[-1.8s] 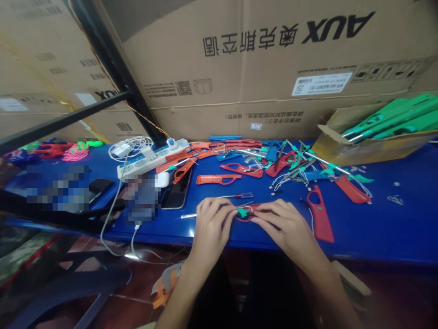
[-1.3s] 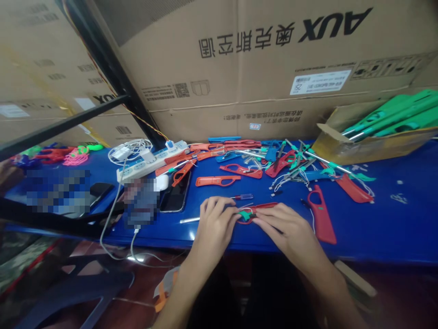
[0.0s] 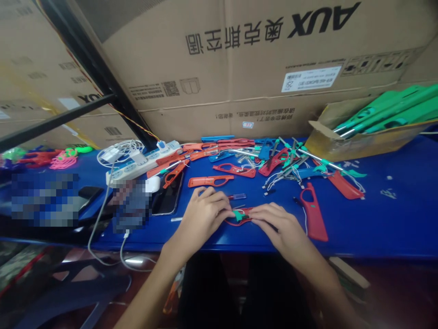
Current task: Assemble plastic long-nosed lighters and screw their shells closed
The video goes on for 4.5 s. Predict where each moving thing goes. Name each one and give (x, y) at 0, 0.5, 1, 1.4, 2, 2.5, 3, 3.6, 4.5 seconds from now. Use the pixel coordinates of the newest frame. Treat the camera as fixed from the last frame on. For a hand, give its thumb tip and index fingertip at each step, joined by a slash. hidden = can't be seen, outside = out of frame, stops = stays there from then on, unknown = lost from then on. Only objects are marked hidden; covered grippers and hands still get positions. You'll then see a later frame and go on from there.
left hand: (235, 212)/(230, 212) (233, 211)/(231, 213) (231, 215)/(234, 212) (231, 216)/(234, 214) (231, 214)/(232, 212) (232, 216)/(232, 209) (234, 219)/(233, 215) (234, 218)/(232, 215) (212, 151)/(208, 150)
right hand: (255, 219)/(246, 221) (256, 218)/(245, 220) (259, 220)/(238, 214) (252, 225)/(236, 213) (250, 228)/(235, 218) (254, 228)/(236, 220) (257, 228)/(236, 220) (252, 228)/(237, 220) (308, 215)/(297, 208)

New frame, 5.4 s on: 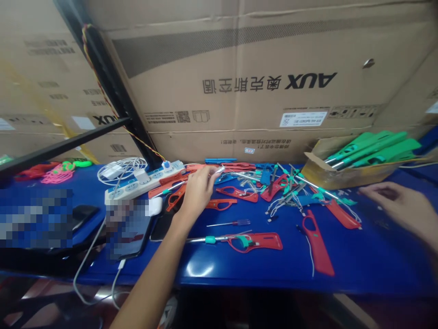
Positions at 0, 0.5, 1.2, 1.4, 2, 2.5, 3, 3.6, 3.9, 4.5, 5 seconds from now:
red long-nosed lighter body with green trigger and metal nozzle: (244, 241) (244, 241) (244, 241) (244, 241) (244, 241) (244, 241) (244, 241) (244, 241) (244, 241) (236, 238) (228, 243)
small clear lighter gas tank: (218, 173) (245, 183) (250, 189) (250, 189) (253, 189) (253, 190) (257, 190) (262, 187) (269, 219) (257, 227) (244, 231)
left hand: (219, 173)/(220, 173) (241, 189)/(248, 185) (246, 195)/(258, 184) (246, 195)/(259, 184) (247, 194)/(261, 184) (246, 193)/(262, 183) (248, 196)/(261, 184) (255, 196)/(263, 175) (252, 217)/(247, 216) (241, 224)/(240, 227) (229, 234)/(233, 230)
right hand: (348, 183)/(352, 192) (250, 184)/(251, 186) (255, 186)/(254, 191) (256, 186)/(253, 191) (256, 189)/(254, 193) (258, 189)/(257, 198) (261, 185)/(256, 187) (252, 195)/(246, 197) (271, 226)/(269, 229) (259, 238)/(254, 236) (246, 238)/(243, 238)

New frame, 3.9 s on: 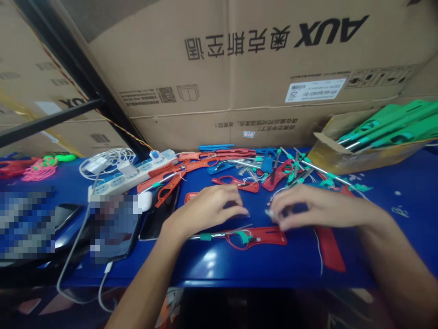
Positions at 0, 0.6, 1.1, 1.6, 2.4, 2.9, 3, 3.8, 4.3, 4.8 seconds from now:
red long-nosed lighter body with green trigger and metal nozzle: (243, 238) (234, 235) (225, 240) (223, 243) (224, 242) (225, 241) (226, 242) stops
small clear lighter gas tank: (272, 215) (257, 223) (243, 227) (240, 227) (239, 228) (240, 229) (240, 228) (239, 230) (239, 231) (239, 225)
left hand: (251, 211)/(246, 210) (240, 219)/(238, 222) (225, 230)/(230, 227) (221, 234)/(226, 230) (222, 236)/(227, 232) (222, 235)/(226, 232) (222, 235)/(226, 233) (223, 234)/(226, 235) (223, 235)/(227, 238) (217, 234)/(221, 225)
right hand: (275, 223)/(272, 226) (261, 237)/(255, 232) (245, 236)/(242, 235) (241, 236)/(241, 234) (240, 239)/(237, 233) (241, 238)/(236, 233) (241, 237)/(235, 233) (240, 237)/(234, 232) (240, 241)/(235, 236) (240, 235)/(233, 228)

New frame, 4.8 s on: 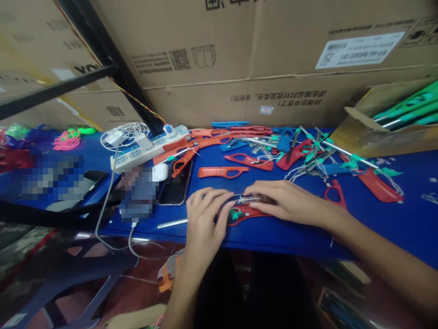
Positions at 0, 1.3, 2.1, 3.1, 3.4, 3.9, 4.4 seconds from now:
red long-nosed lighter body with green trigger and metal nozzle: (235, 215) (242, 199) stops
small clear lighter gas tank: (251, 198) (259, 194) (258, 194) (257, 192) (261, 191) stops
red lighter shell cover half: (251, 162) (251, 162) (251, 162) (251, 162) (251, 162) (252, 159) (272, 148)
left hand: (230, 204)/(233, 196) (242, 205)/(236, 197) (240, 204)/(236, 195) (240, 202)/(236, 190) (224, 189)/(225, 182) (229, 135)/(231, 137) (247, 155)/(249, 134)
right hand: (252, 206)/(245, 200) (266, 195)/(257, 191) (265, 191)/(254, 196) (266, 192)/(248, 189) (272, 176)/(259, 169) (270, 163)/(269, 166) (291, 138)/(292, 154)

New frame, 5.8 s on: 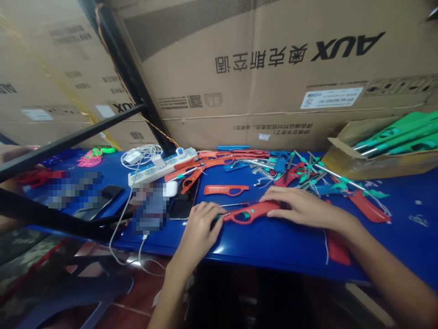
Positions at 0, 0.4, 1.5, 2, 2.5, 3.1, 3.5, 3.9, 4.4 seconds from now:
red long-nosed lighter body with green trigger and metal nozzle: (242, 218) (242, 215) (243, 214) (243, 214) (255, 194) (262, 168) (267, 180) (275, 182) (269, 176)
red lighter shell cover half: (256, 211) (256, 210) (256, 210) (256, 210) (265, 197) (273, 171) (275, 179) (283, 180) (277, 175)
left hand: (223, 216)/(227, 215) (227, 217)/(228, 213) (228, 216)/(229, 213) (229, 215)/(228, 214) (241, 193)/(237, 191) (246, 165)/(246, 161) (254, 177)/(257, 173) (262, 178)/(267, 177) (255, 173)/(263, 172)
right hand: (268, 212)/(259, 204) (269, 214)/(260, 204) (266, 213)/(260, 206) (263, 212)/(266, 210) (265, 197)/(263, 193) (271, 178)/(277, 176) (271, 184)/(272, 182) (273, 186)/(271, 185) (272, 182)/(272, 179)

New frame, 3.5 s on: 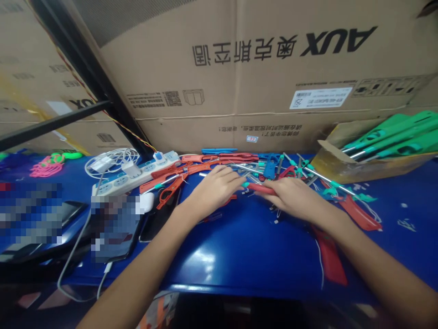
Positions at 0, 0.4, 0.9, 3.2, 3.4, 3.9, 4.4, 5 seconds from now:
red long-nosed lighter body with green trigger and metal nozzle: (256, 188) (265, 191) (258, 184) (217, 171) (215, 171) (209, 170) stops
red lighter shell cover half: (265, 190) (273, 193) (266, 185) (222, 186) (221, 186) (215, 182) stops
left hand: (242, 187)/(245, 181) (251, 190)/(256, 187) (243, 183)/(252, 181) (222, 156)/(232, 165) (221, 156)/(231, 166) (205, 158)/(220, 162) (205, 158)/(219, 162) (203, 160)/(216, 164)
right hand: (261, 193)/(262, 190) (263, 198)/(261, 194) (262, 192)/(262, 187) (423, 214)/(411, 206) (364, 195)/(352, 189) (226, 197)/(221, 198) (228, 200)/(220, 199) (226, 203)/(216, 197)

